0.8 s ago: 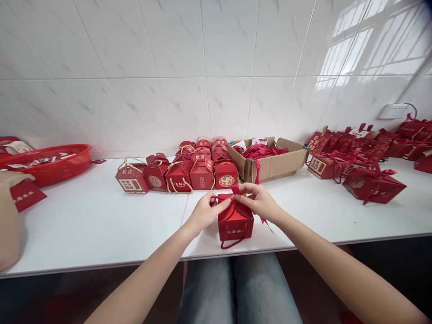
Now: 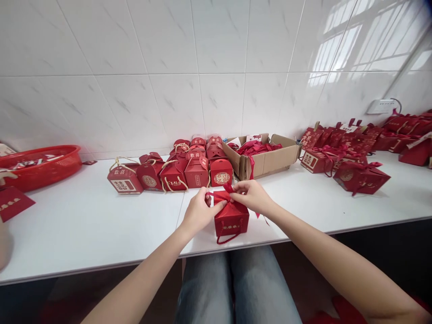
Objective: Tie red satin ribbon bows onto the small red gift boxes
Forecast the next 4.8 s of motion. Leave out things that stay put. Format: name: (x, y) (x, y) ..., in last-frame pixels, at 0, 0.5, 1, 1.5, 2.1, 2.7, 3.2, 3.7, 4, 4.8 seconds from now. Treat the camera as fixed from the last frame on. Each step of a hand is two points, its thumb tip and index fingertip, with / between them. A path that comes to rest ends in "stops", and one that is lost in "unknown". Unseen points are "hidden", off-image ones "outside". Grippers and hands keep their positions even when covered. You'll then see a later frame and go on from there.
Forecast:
left hand: (224, 201)/(211, 200) (233, 178)/(243, 168) (226, 188)/(224, 180) (226, 193)/(219, 193) (227, 195)/(222, 190) (226, 193)/(223, 189) (215, 197)/(216, 198) (225, 197)/(228, 197) (223, 199)/(228, 196) (218, 197)/(222, 199)
right hand: (231, 195)/(231, 198) (227, 198)/(235, 209) (229, 192)/(233, 203) (229, 190)/(235, 184) (229, 197)/(227, 197) (228, 192)/(226, 199) (237, 198)/(233, 197) (241, 199)/(235, 193) (239, 197)/(228, 192) (245, 203)/(223, 208)

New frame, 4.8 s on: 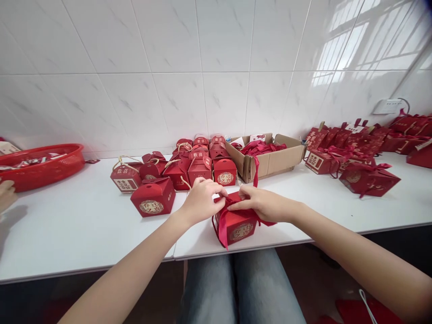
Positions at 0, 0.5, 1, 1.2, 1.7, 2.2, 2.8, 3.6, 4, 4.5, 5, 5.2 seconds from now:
red satin ribbon bow: (228, 202) (233, 201) (234, 203) (235, 202) (233, 200) (233, 199) (234, 200) (236, 204) (232, 206) (238, 199) stops
left hand: (223, 198)/(227, 200) (225, 201)/(227, 201) (228, 199)/(228, 202) (232, 204)/(227, 201) (234, 206)/(224, 201) (233, 202)/(227, 200) (237, 204)/(221, 202) (233, 200)/(222, 206) (233, 200)/(219, 205) (236, 199)/(223, 199) (238, 200)/(223, 203) (239, 198)/(225, 206)
right hand: (250, 204)/(228, 209) (247, 201)/(235, 194) (241, 196)/(238, 193) (243, 193)/(239, 189) (238, 200)/(233, 198) (237, 198)/(232, 202) (241, 196)/(232, 202) (243, 204)/(233, 203) (247, 210)/(231, 211) (248, 198)/(243, 191) (258, 212)/(259, 212) (259, 216)/(257, 220)

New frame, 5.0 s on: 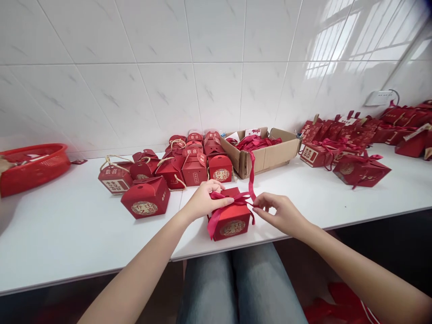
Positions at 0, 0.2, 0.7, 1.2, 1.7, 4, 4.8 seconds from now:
small red gift box with cord handle: (229, 217) (229, 216) (228, 214) (228, 215) (226, 214) (272, 200) (322, 169)
red satin ribbon bow: (236, 201) (235, 200) (233, 201) (237, 199) (232, 201) (274, 185) (324, 155)
left hand: (234, 199)/(219, 202) (235, 197)/(221, 205) (235, 195)/(217, 204) (236, 198)/(218, 204) (234, 203)/(226, 202) (206, 221)/(202, 213) (158, 200)/(115, 198)
right hand: (255, 209)/(256, 209) (257, 214)/(255, 218) (243, 228)/(235, 229) (241, 197)/(241, 192) (247, 197)/(230, 197) (271, 210)/(280, 183) (281, 203)/(289, 195)

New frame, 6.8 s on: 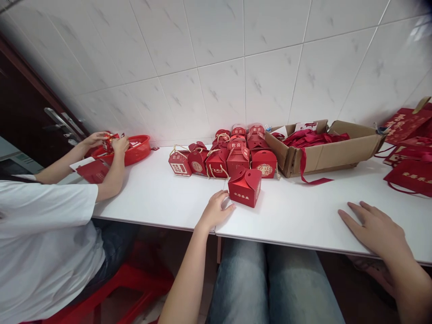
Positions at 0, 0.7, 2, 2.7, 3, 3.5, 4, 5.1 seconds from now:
long red satin ribbon: (302, 173) (302, 173) (306, 166) (345, 192) (376, 213) (322, 213) (329, 215) (274, 283)
left hand: (235, 205)/(236, 195) (234, 205)/(235, 194) (234, 204)/(235, 195) (234, 203)/(233, 193) (234, 204)/(234, 194) (235, 203)/(234, 194) (227, 197)/(223, 181) (206, 248)/(197, 259)
right hand: (343, 209)/(349, 204) (342, 208)/(349, 204) (306, 171)/(306, 173) unknown

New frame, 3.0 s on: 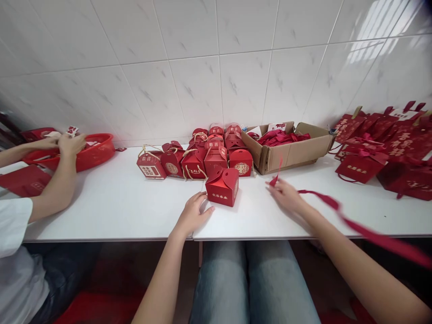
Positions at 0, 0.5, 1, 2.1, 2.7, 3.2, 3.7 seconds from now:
long red satin ribbon: (332, 203) (292, 208) (295, 209) (251, 285) (221, 265) (210, 259) (233, 266)
left hand: (213, 207)/(213, 197) (213, 206)/(213, 196) (204, 200)/(200, 183) (177, 263)/(169, 277) (83, 283)/(75, 303) (135, 266)/(143, 277) (212, 278)/(208, 305)
right hand: (271, 184)/(270, 188) (264, 194)/(259, 194) (265, 191)/(261, 197) (273, 286)/outside (329, 241)/(354, 271) (314, 219)/(302, 225) (239, 299)/(216, 260)

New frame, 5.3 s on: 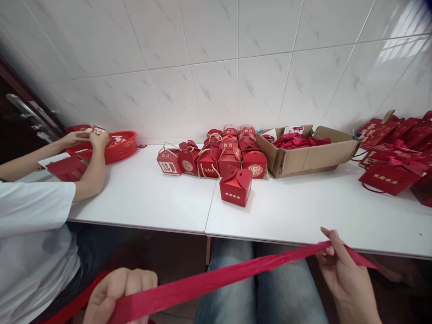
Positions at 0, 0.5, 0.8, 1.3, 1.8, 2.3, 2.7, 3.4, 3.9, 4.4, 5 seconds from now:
long red satin ribbon: (236, 272) (229, 262) (214, 244) (225, 221) (227, 215) (229, 208) (238, 212) (234, 224) stops
right hand: (328, 231)/(321, 228) (324, 226)/(321, 217) (318, 207)/(306, 202) (329, 191)/(310, 190) (330, 211)/(318, 208) (317, 218)/(312, 223) (295, 218)/(293, 223) (298, 206)/(300, 215) (295, 238)/(291, 229) (293, 234)/(287, 230) (287, 231)/(285, 232)

